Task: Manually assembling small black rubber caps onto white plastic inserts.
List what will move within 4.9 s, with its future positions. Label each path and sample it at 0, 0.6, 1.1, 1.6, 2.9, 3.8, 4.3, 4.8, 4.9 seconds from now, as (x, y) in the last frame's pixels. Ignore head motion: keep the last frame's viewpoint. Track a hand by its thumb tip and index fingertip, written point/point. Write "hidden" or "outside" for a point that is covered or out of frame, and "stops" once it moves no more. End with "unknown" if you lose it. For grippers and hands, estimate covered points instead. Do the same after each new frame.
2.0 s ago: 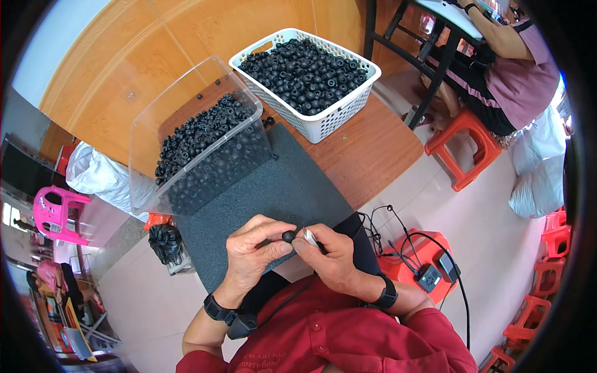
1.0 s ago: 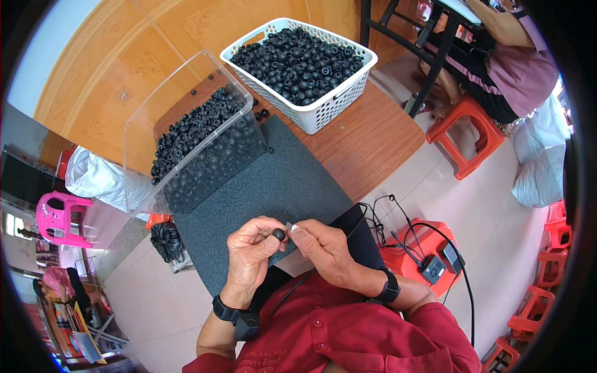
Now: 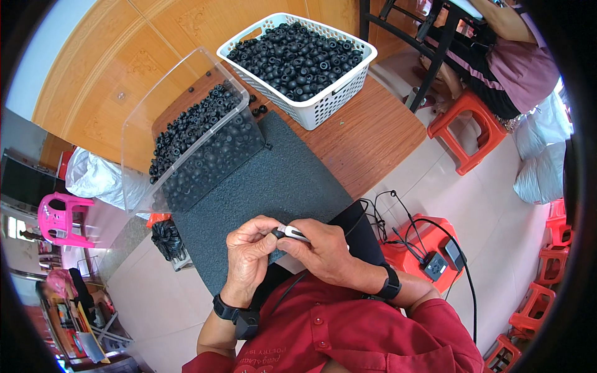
white and black utility knife: (298, 234) (298, 235) (289, 241) (306, 232) (316, 223) (307, 231) (306, 230) (309, 227) (310, 227)
small black rubber cap: hidden hidden hidden hidden hidden hidden (239, 203) (270, 221) (277, 225)
left hand: (273, 242)/(275, 230) (272, 241)/(276, 232) (269, 238)/(276, 232) (275, 238)/(278, 228) (201, 98)/(202, 98) (200, 134)/(200, 131) (232, 207)/(240, 195) (263, 227)/(269, 217) (269, 230)/(275, 220)
right hand: (279, 246)/(289, 238) (278, 248)/(297, 241) (277, 252)/(295, 244) (287, 240)/(291, 234) (304, 235)/(301, 237) (296, 244)/(293, 243) (296, 241)/(291, 239) (292, 238)/(291, 231) (291, 238)/(290, 231)

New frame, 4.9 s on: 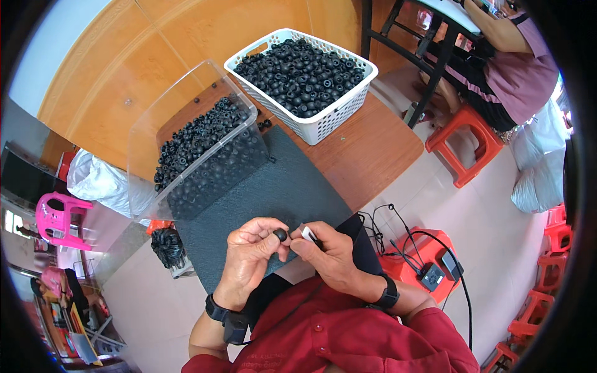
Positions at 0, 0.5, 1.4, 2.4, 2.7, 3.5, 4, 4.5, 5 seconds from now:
white and black utility knife: (312, 237) (309, 237) (299, 239) (297, 242) (295, 246) (312, 237) (320, 237) (343, 233) (324, 238)
small black rubber cap: (280, 235) (281, 242) (281, 239) (282, 241) (283, 241) (290, 241) (299, 150) hidden hidden
left hand: (273, 240)/(278, 230) (273, 247)/(280, 237) (272, 241)/(278, 234) (272, 243)/(281, 239) (272, 244)/(282, 240) (283, 244)/(288, 236) (290, 147)/(294, 149) (246, 79)/(247, 78) (209, 158)/(215, 152)
right hand: (293, 247)/(292, 241) (291, 246)/(291, 242) (280, 252)/(293, 248) (282, 253)/(300, 251) (282, 258)/(301, 253) (295, 246)/(297, 250) (304, 245)/(307, 245) (327, 241)/(327, 240) (309, 250)/(310, 248)

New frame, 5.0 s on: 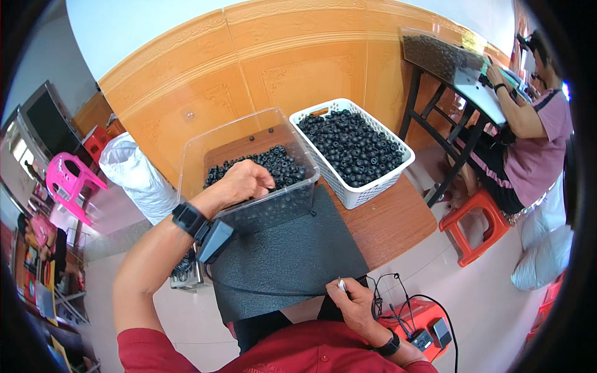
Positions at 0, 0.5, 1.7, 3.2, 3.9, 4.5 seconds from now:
white and black utility knife: (342, 285) (334, 286) (327, 282) (317, 273) (314, 271) (312, 266)
small black rubber cap: hidden hidden (279, 245) (294, 269) stops
left hand: (260, 196)/(267, 193) (261, 216)/(271, 211) (274, 252)/(282, 240) (286, 274)/(294, 266) (281, 272)/(291, 264) (294, 278)/(295, 267)
right hand: (328, 293)/(328, 292) (321, 291)/(320, 292) (314, 291)/(315, 285) (298, 280)/(305, 279) (300, 278)/(300, 277) (297, 273)/(298, 276)

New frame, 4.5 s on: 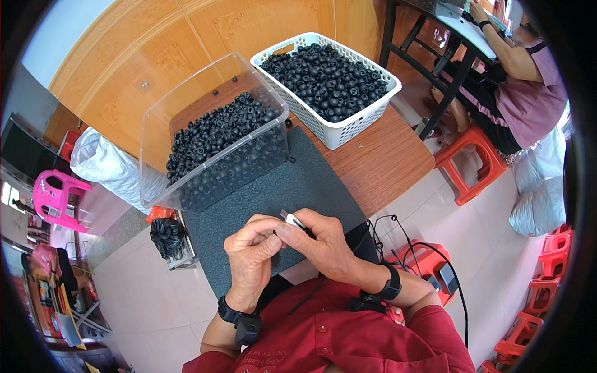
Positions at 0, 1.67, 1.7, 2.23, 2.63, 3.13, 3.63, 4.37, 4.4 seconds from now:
right hand: (281, 234)/(284, 237) (280, 246)/(296, 234) (280, 246)/(296, 234) (284, 239)/(297, 236) (291, 236)/(292, 239) stops

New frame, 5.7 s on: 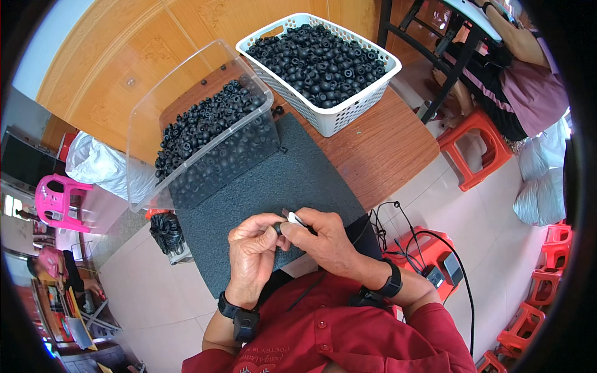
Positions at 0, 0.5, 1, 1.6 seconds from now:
white and black utility knife: (298, 221) (298, 228) (296, 227) (325, 224)
small black rubber cap: (278, 228) (277, 226) (278, 225) (295, 180)
left hand: (268, 234)/(276, 223) (267, 230)/(271, 219) (268, 231)/(273, 221) (289, 182)/(290, 174)
right hand: (284, 230)/(285, 239) (279, 241)/(294, 237) (277, 241)/(297, 238) (309, 234)/(315, 234)

